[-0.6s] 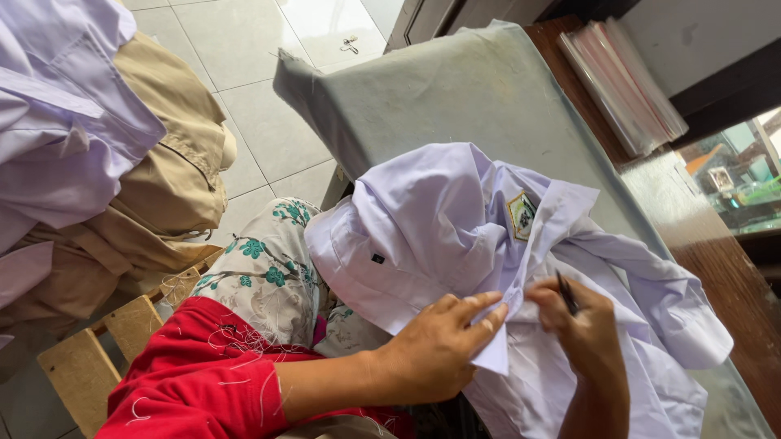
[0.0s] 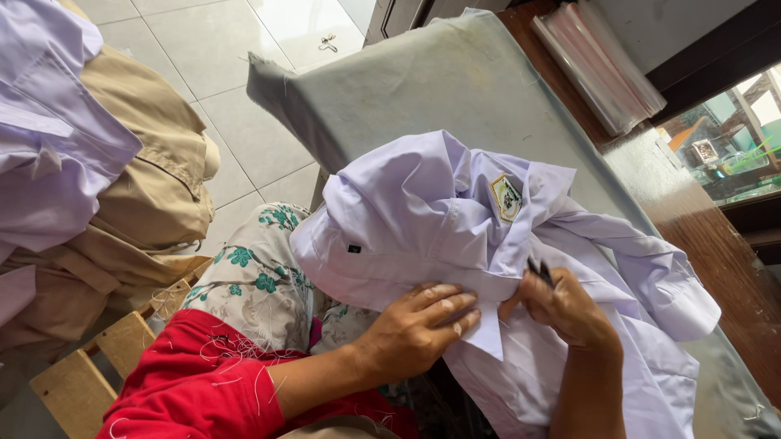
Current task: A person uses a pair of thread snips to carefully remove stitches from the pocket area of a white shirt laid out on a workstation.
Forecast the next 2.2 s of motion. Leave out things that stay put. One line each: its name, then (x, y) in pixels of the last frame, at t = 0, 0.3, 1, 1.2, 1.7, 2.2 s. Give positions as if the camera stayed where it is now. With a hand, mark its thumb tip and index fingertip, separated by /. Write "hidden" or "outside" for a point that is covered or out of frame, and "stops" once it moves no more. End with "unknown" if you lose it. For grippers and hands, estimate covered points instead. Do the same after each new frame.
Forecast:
black thread snips: (542, 274) (540, 304) (528, 255) (523, 256) stops
left hand: (461, 331)/(477, 323) (458, 324)/(474, 320) (492, 355)/(466, 342) (474, 226)/(482, 221) (439, 193)/(435, 190) (397, 149)/(407, 151)
right hand: (521, 287)/(536, 310) (519, 329)/(518, 341) (503, 264)/(519, 236) (501, 266)/(519, 236) (510, 273)/(519, 237) (516, 277)/(516, 241)

